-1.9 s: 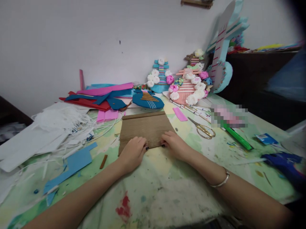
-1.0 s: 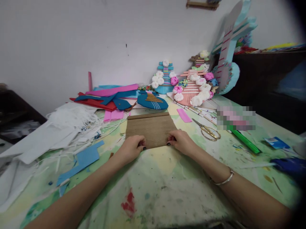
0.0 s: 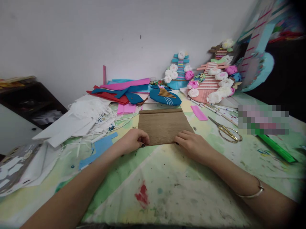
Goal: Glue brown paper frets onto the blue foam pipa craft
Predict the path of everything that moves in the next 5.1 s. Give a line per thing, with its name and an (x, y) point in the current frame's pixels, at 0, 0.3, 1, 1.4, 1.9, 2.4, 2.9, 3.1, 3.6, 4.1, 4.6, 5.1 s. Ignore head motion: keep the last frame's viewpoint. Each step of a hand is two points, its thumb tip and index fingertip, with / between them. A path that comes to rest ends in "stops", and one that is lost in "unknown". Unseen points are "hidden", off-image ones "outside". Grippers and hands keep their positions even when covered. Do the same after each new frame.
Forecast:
left hand: (141, 144)/(147, 146) (147, 146)/(148, 151) (145, 144)/(146, 145) (145, 144)/(141, 143) (139, 144)/(144, 144) (142, 142)/(150, 145) (142, 149)/(148, 148) (144, 149)/(150, 146) (147, 146)/(150, 148) (148, 140)/(148, 142) (146, 139)/(147, 137) (153, 146)/(154, 146)
right hand: (178, 142)/(177, 145) (178, 141)/(178, 145) (178, 139)/(178, 143) (179, 141)/(179, 141) (182, 141)/(179, 140) (182, 139)/(176, 143) (179, 144)/(178, 145) (178, 142)/(177, 145) (179, 139)/(178, 142) (177, 138)/(182, 140) (181, 137)/(184, 137) (181, 140)/(177, 143)

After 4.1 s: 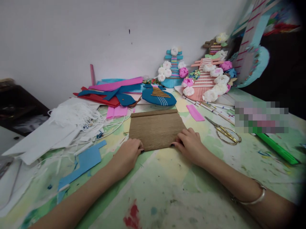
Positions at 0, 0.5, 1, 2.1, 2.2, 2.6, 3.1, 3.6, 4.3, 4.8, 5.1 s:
left hand: (141, 147)/(141, 149) (138, 147)/(140, 144) (146, 156)/(147, 155) (142, 148)/(138, 151) (142, 148)/(136, 151) (138, 146)/(134, 149) (137, 146)/(140, 149) (141, 151)/(142, 154) (140, 147)/(142, 149) (136, 146)/(138, 148) (135, 146)/(136, 146)
right hand: (173, 142)/(178, 145) (177, 141)/(180, 141) (177, 145)/(173, 149) (176, 140)/(181, 143) (177, 140)/(183, 142) (182, 139)/(188, 141) (186, 141)/(178, 145) (182, 142)/(178, 145) (181, 141)/(178, 143) (183, 138)/(182, 141) (181, 138)/(185, 140)

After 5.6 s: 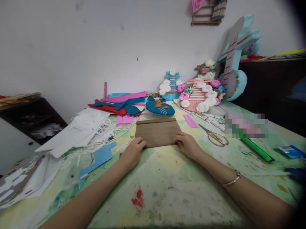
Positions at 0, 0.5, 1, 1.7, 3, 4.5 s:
left hand: (142, 146)/(146, 149) (142, 150)/(144, 151) (143, 145)/(145, 146) (140, 145)/(142, 144) (141, 144)/(142, 146) (141, 145)/(142, 148)
right hand: (179, 142)/(173, 145) (174, 144)/(173, 145) (175, 140)/(175, 142) (176, 139)/(180, 141) stops

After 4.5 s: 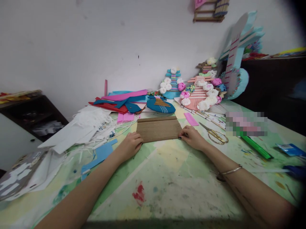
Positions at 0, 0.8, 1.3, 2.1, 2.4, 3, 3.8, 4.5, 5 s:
brown crepe paper sheet: (159, 129) (159, 129) (159, 129) (160, 128) (159, 129) (159, 129) (159, 128) (167, 143) (160, 152)
left hand: (142, 142)/(143, 145) (140, 140)/(138, 143) (138, 141)/(141, 141) (138, 140)/(140, 142) (137, 141)/(138, 142) (136, 141)/(139, 143) (137, 139)/(136, 142) (133, 137)/(135, 139) (141, 133)/(141, 129)
right hand: (182, 137)/(179, 137) (181, 136)/(184, 138) (182, 137)/(177, 137) (181, 136)/(180, 137) (181, 135)/(181, 136) (182, 136)/(178, 135) (183, 135)/(182, 135) (182, 173)/(177, 172) (153, 187)/(150, 186)

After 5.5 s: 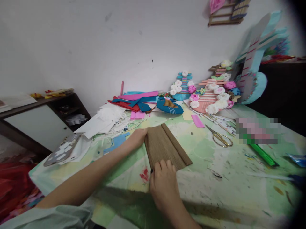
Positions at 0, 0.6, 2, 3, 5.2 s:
brown crepe paper sheet: (165, 148) (167, 147) (166, 152) (181, 156) (178, 156)
blue hot glue gun: (299, 180) (299, 180) (299, 180) (299, 180) (278, 134)
left hand: (144, 135)/(147, 134) (152, 156)/(148, 135) (153, 159)/(149, 136) (165, 159)/(165, 140) (162, 164)/(165, 137)
right hand: (155, 172)/(154, 173) (154, 171)/(154, 172) (175, 137)/(176, 137) (192, 145)/(196, 147) (248, 137)/(244, 139)

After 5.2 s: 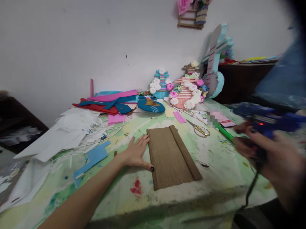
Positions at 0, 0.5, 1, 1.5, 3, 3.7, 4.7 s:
blue hot glue gun: (265, 125) (161, 126) (158, 127) (158, 129) (163, 135) (166, 146) (168, 147)
right hand: (228, 128)/(223, 130) (160, 133)/(163, 136) (157, 133)/(161, 135) (157, 135)/(161, 137) (161, 144)/(164, 145) (165, 156)/(162, 153) (166, 157)/(164, 153)

